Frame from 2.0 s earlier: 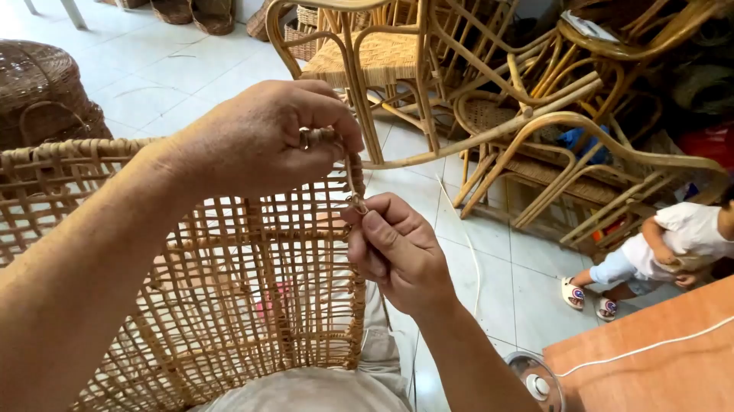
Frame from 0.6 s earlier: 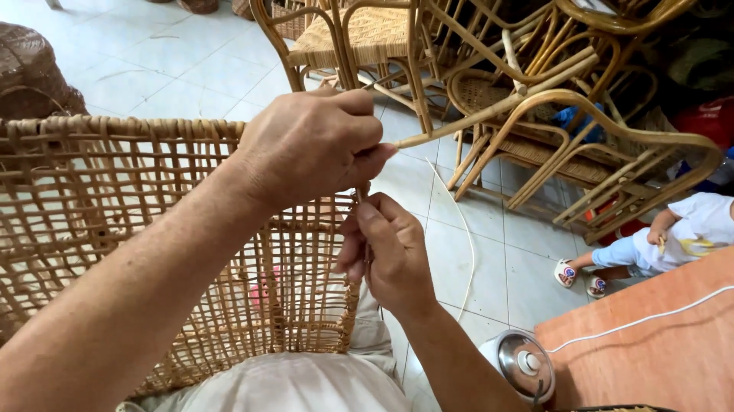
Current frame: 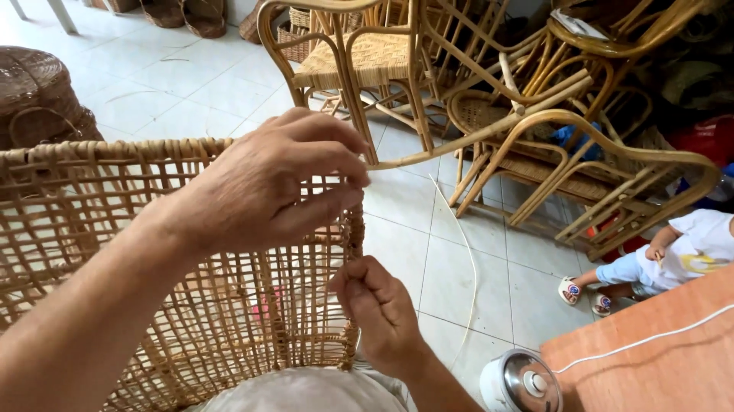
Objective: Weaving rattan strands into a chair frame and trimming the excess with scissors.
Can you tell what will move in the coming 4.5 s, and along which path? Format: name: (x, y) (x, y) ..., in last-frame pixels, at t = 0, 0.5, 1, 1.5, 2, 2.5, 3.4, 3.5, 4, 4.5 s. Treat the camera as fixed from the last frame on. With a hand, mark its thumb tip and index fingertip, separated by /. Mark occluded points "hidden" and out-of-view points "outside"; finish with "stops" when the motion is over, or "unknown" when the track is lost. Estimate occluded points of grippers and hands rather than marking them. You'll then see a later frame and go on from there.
woven rattan chair frame: (206, 280) (188, 258) (187, 264) (178, 262) (184, 279) (182, 277) (189, 290) (189, 292) (196, 269) (200, 256)
thin rattan strand: (347, 246) (337, 241) (333, 248) (332, 250) (339, 247) (341, 239) (333, 226) (333, 225) (344, 229) (353, 233)
left hand: (358, 196)/(369, 186) (340, 263)/(344, 285) (336, 255)/(317, 291) (326, 255)/(327, 256) (322, 272)/(314, 254) (333, 262)/(297, 286) (311, 228)/(317, 213) (326, 218)/(316, 220) (351, 239)/(347, 261) (335, 241)/(359, 224)
right hand: (350, 286)/(330, 292) (338, 298)/(324, 303) (328, 316)/(313, 323) (328, 324)/(311, 330) (360, 263)/(333, 238) (338, 247)/(343, 264) (343, 266)/(335, 266) (344, 264)/(335, 266) (349, 278)/(332, 284) (363, 279)/(349, 284)

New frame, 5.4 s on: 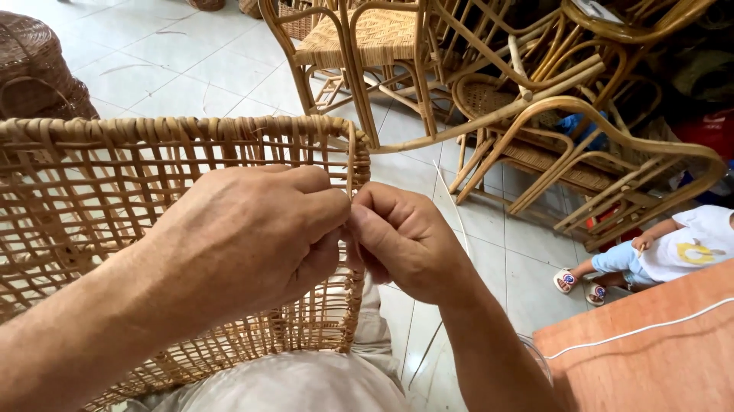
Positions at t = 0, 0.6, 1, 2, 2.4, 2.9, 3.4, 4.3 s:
woven rattan chair frame: (183, 252) (180, 251) (208, 252) (183, 270) (184, 277) (188, 271) (187, 273) (183, 277)
thin rattan strand: (350, 204) (352, 210) (362, 217) (367, 231) (358, 248) (351, 261) (349, 264) (358, 249)
left hand: (330, 227)/(324, 235) (331, 238)/(309, 259) (370, 129)/(380, 82) (354, 245)/(374, 221) (355, 253)/(357, 250) (356, 282)/(336, 264) (347, 284)/(348, 253) (350, 238)/(366, 235)
right hand: (352, 211)/(358, 239) (351, 222)/(354, 244) (359, 242)/(336, 259) (364, 253)/(340, 226) (355, 268)/(341, 277) (345, 291)/(323, 287) (350, 294)/(360, 309) (352, 288)/(338, 300)

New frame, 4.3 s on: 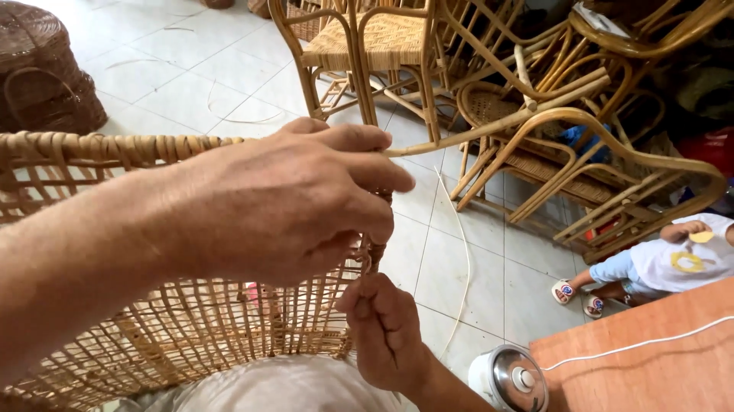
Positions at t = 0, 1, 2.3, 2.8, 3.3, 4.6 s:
woven rattan chair frame: (195, 286) (209, 286) (211, 269) (200, 280) (208, 274) (211, 270)
thin rattan strand: (367, 261) (375, 246) (381, 208) (445, 169) (385, 144) (376, 197)
left hand: (363, 252)/(377, 248) (368, 249)/(373, 239) (320, 159)/(378, 147) (366, 156)/(365, 161) (352, 154)/(367, 144) (364, 151)/(359, 154)
right hand: (359, 299)/(345, 310) (378, 249)/(360, 266) (385, 244)/(351, 214) (480, 166)/(429, 175) (388, 152)/(397, 163) (379, 221)/(369, 209)

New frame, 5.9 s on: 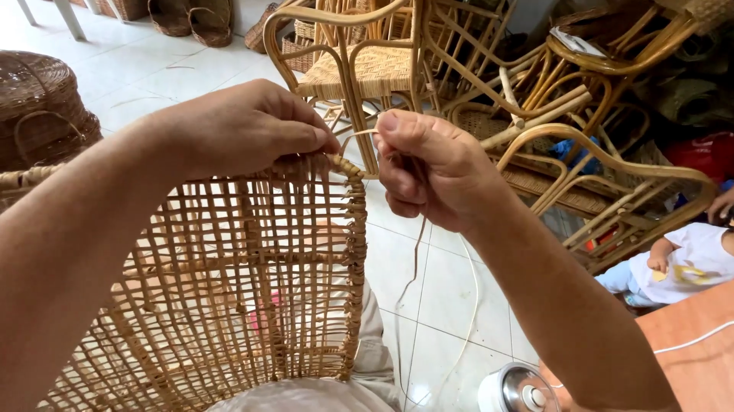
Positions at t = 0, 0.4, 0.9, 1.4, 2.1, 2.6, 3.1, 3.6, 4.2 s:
thin rattan strand: (373, 132) (355, 125) (359, 113) (387, 225) (398, 267) (390, 251) (329, 130) (341, 154) (366, 194)
left hand: (332, 140)/(335, 174) (335, 160)/(340, 162) (342, 145)/(311, 175) (342, 163)/(321, 173) (341, 166)/(323, 178) (339, 178)/(332, 172) (331, 158)/(326, 130) (338, 171)/(340, 169) (335, 168)/(343, 166)
right hand: (386, 132)/(393, 155) (361, 113)/(373, 148) (369, 104)/(375, 132) (347, 170)/(343, 179) (338, 212)/(333, 228) (343, 194)/(328, 194) (334, 115)/(346, 118) (336, 139)/(363, 153) (385, 213)/(364, 231)

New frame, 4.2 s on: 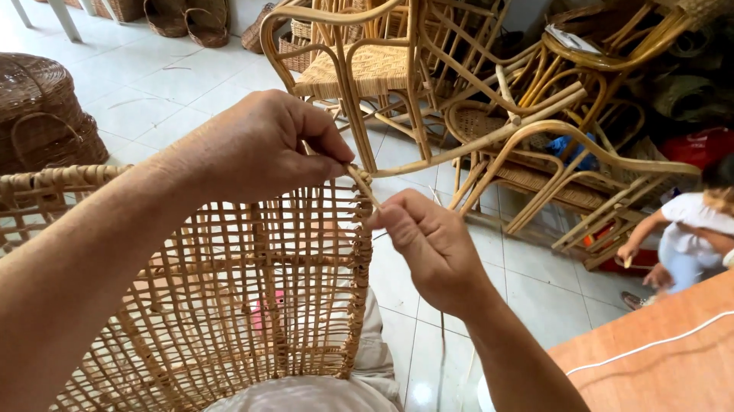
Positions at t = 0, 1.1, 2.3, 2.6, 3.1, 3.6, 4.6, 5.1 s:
woven rattan chair frame: (212, 286) (188, 287) (210, 265) (212, 261) (208, 270) (184, 263) (181, 276) (214, 289)
thin rattan strand: (369, 195) (323, 184) (332, 181) (336, 185) (329, 238) (331, 242) (336, 312) (321, 263)
left hand: (339, 169)/(347, 167) (278, 119)/(288, 119) (337, 150)/(328, 150) (344, 159)/(329, 149) (336, 161)/(329, 143) (330, 207)/(311, 199) (336, 299)/(326, 312) (317, 279)/(318, 290)
right hand: (389, 213)/(368, 232) (327, 201)/(320, 222) (327, 191)/(332, 214) (334, 200)/(329, 209) (328, 293)/(316, 295) (332, 297)/(318, 298) (357, 334)/(347, 328) (317, 253)/(325, 254)

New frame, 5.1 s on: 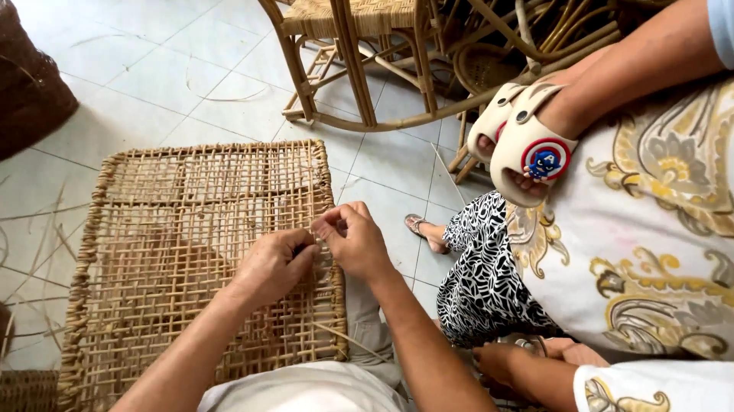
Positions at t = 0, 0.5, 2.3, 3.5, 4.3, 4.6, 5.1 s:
woven rattan chair frame: (206, 263) (207, 232) (242, 221) (214, 227) (209, 229) (212, 232) (216, 252)
thin rattan strand: (318, 235) (321, 224) (327, 183) (321, 179) (321, 183) stops
red-handled scissors: hidden hidden hidden (682, 402) (359, 308) (366, 318) (400, 311)
left hand: (314, 252)/(315, 263) (325, 246)/(319, 244) (329, 184)/(314, 196) (324, 182)/(315, 192) (322, 182)/(312, 197) stops
right hand: (314, 224)/(322, 224) (321, 221)/(327, 227) outside (632, 403)/(659, 348) (372, 326)/(364, 312) (371, 336)/(376, 324) (393, 328)/(396, 322)

